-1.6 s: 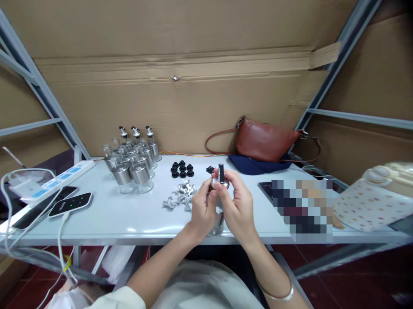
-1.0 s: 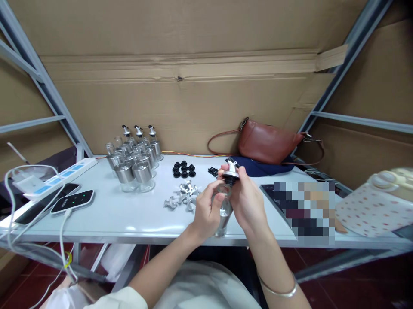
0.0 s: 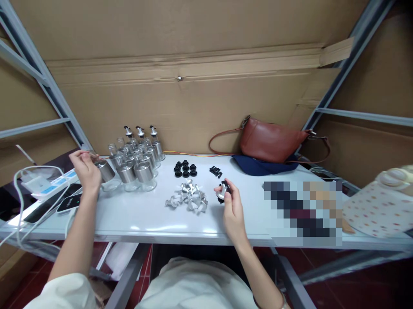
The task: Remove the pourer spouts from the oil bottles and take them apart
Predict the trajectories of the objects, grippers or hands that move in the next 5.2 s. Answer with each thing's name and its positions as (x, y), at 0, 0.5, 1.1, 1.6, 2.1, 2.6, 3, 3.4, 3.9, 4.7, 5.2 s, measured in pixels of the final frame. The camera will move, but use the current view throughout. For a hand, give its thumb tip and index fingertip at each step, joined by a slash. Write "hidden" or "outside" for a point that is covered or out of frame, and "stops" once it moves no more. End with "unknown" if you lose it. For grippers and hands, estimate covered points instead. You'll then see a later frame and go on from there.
silver pourer spout body: (223, 191) (220, 193) (207, 196) (203, 199) (198, 209) (203, 216) (203, 218) (202, 215) (201, 217) (203, 218) (203, 208)
black spout lever: (225, 185) (223, 186) (209, 191) (205, 195) (203, 204) (209, 195) (236, 196) (234, 192) (224, 175) (221, 176) (218, 175)
small silver spout flip cap: hidden hidden hidden hidden hidden (220, 206) (221, 196) stops
left hand: (85, 151)/(86, 152) (101, 157)/(94, 153) (211, 212)/(214, 184) (208, 208)/(214, 185) (207, 216)/(202, 209) (205, 223)/(207, 219) (204, 223)/(211, 217) (204, 220)/(210, 215) (204, 220)/(209, 217) (204, 223)/(211, 216) (211, 215)/(204, 204)
right hand: (227, 192)/(224, 181) (224, 193)/(222, 182) (208, 197)/(212, 182) (205, 202)/(204, 186) (198, 209)/(196, 189) (216, 196)/(208, 195) (240, 191)/(238, 193) (243, 197)/(237, 194) (232, 174)/(226, 175) (229, 178)/(223, 177) (230, 179)/(224, 174)

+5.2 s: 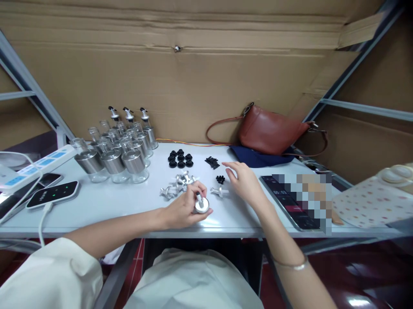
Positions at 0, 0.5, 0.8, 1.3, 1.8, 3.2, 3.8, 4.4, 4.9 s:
silver pourer spout body: (201, 204) (194, 179) (199, 178) (203, 185) (198, 200) stops
small silver spout flip cap: (219, 191) (211, 193) (206, 197) (208, 198) (208, 199) stops
tiny black rubber plug: hidden hidden hidden hidden (214, 200) (228, 186) (224, 186) (220, 186) (218, 188)
left hand: (209, 211)/(202, 200) (206, 189)/(196, 179) (202, 184)/(202, 178) (206, 193)/(207, 184) (205, 203)/(206, 200) (205, 194)/(206, 195) stops
right hand: (228, 171)/(222, 166) (216, 193)/(211, 187) (206, 196)/(202, 190) (210, 195)/(206, 193) (215, 196)/(209, 201) (229, 188)/(225, 184) (224, 188)/(223, 181) (222, 188)/(220, 185) (230, 187)/(224, 186)

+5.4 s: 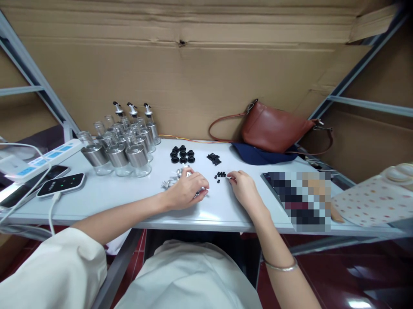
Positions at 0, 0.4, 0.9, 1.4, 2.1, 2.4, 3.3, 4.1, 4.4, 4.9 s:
silver pourer spout body: (199, 191) (199, 191) (200, 191) (199, 190) (200, 201) (215, 196) (213, 199) (214, 199) (214, 197) (237, 185)
black spout stopper: hidden hidden hidden hidden hidden (209, 195) (207, 198) (210, 198) (209, 195) (185, 158)
left hand: (205, 189)/(207, 190) (205, 189)/(207, 191) (205, 189)/(206, 191) (206, 192)/(207, 189) (207, 224)/(206, 194) (211, 209)/(208, 193) (208, 203)/(205, 195) (211, 206)/(210, 193) (208, 202)/(205, 191) (187, 153)/(184, 164)
right hand: (233, 179)/(227, 177) (230, 177)/(224, 170) (225, 178)/(219, 173) (224, 179)/(219, 176) (200, 205)/(200, 205) (223, 188)/(218, 203) (214, 195)/(220, 209) (216, 195)/(222, 212) (214, 198)/(218, 213) (233, 190)/(228, 193)

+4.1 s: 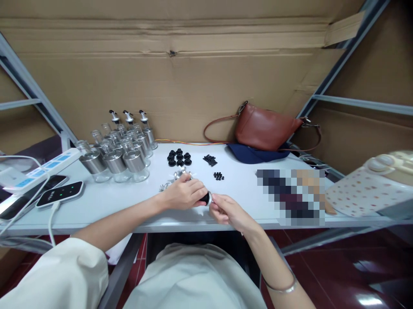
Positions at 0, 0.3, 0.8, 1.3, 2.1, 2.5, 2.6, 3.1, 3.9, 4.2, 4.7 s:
silver pourer spout body: (210, 198) (209, 197) (230, 184) (209, 186) (203, 190) (198, 191) (197, 191) (197, 192) (194, 194) stops
black spout stopper: (205, 197) (204, 194) (180, 161) (165, 163) stops
left hand: (207, 205)/(206, 194) (204, 202)/(201, 191) (182, 156)/(180, 167) (159, 162)/(163, 162) (186, 165)/(190, 166) (189, 171)/(195, 173) (190, 171)/(196, 173) (190, 170)/(194, 175) (191, 170)/(194, 177) (187, 166)/(191, 166) (139, 113)/(142, 108)
right hand: (211, 194)/(218, 211) (210, 197)/(214, 212) (227, 188)/(222, 192) (215, 189)/(209, 184) (206, 196)/(205, 184) (201, 199)/(201, 182) (200, 199)/(198, 184) (202, 198)/(196, 185) (199, 200)/(198, 182) (201, 198)/(204, 178) (205, 194)/(211, 175)

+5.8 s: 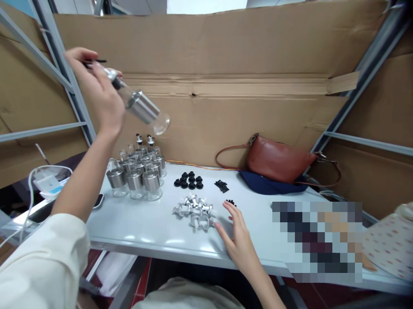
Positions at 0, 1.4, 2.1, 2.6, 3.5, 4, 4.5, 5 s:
steel-sleeved oil bottle with spout: (153, 154) (153, 154) (154, 152) (118, 121) (131, 173) stops
steel-sleeved oil bottle with spout: (142, 152) (142, 152) (142, 152) (142, 152) (142, 152) (142, 152) (143, 153) (127, 129)
right hand: (219, 222)/(222, 204) (218, 224)/(220, 206) (185, 260)/(175, 251) (172, 255)/(161, 248) (177, 257)/(162, 248) (175, 258)/(162, 249) (173, 257)/(162, 249) (172, 258)/(161, 249)

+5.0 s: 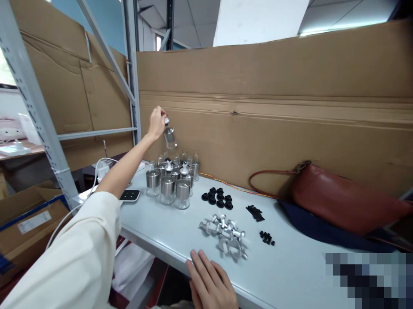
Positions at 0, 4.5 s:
steel-sleeved oil bottle with spout: (170, 137) (153, 172)
left hand: (164, 116)/(165, 115) (234, 241)/(249, 214)
right hand: (196, 276)/(186, 261) (179, 177)/(182, 165)

